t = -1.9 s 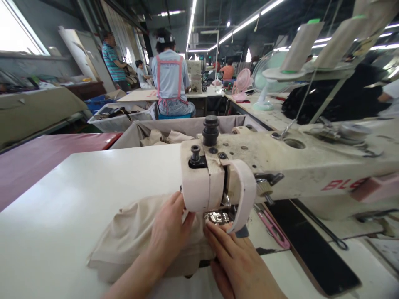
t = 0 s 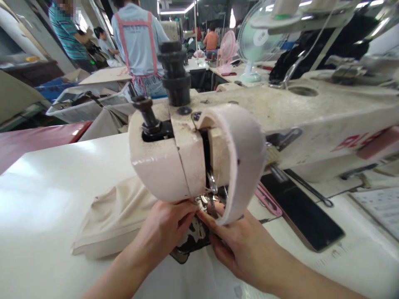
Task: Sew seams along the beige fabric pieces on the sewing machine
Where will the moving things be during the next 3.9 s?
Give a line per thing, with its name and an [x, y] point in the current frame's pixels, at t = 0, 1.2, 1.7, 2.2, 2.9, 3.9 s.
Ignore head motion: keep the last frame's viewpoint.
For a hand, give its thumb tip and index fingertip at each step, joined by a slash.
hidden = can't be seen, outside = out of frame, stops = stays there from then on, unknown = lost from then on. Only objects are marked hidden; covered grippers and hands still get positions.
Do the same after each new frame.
beige fabric piece: [122, 218] [118, 217] [119, 218] [115, 213] [116, 212] outside
left hand: [193, 211]/[196, 221] [190, 210]/[197, 215] [191, 207]/[195, 214] [189, 197]/[191, 197] [188, 198]/[192, 198] [173, 261]/[177, 256]
right hand: [218, 236]/[203, 227] [224, 236]/[200, 217] [223, 232]/[198, 216] [223, 229]/[208, 223] [224, 230]/[206, 223] outside/[184, 245]

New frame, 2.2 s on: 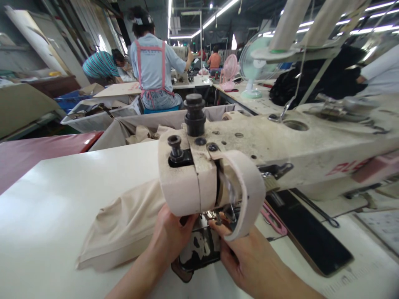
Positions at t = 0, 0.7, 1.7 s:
beige fabric piece: [125, 224] [126, 223] outside
left hand: [194, 210]/[196, 211] [194, 212]/[197, 212] [182, 275]/[184, 271]
right hand: [228, 246]/[213, 238] [229, 246]/[212, 239] outside/[192, 260]

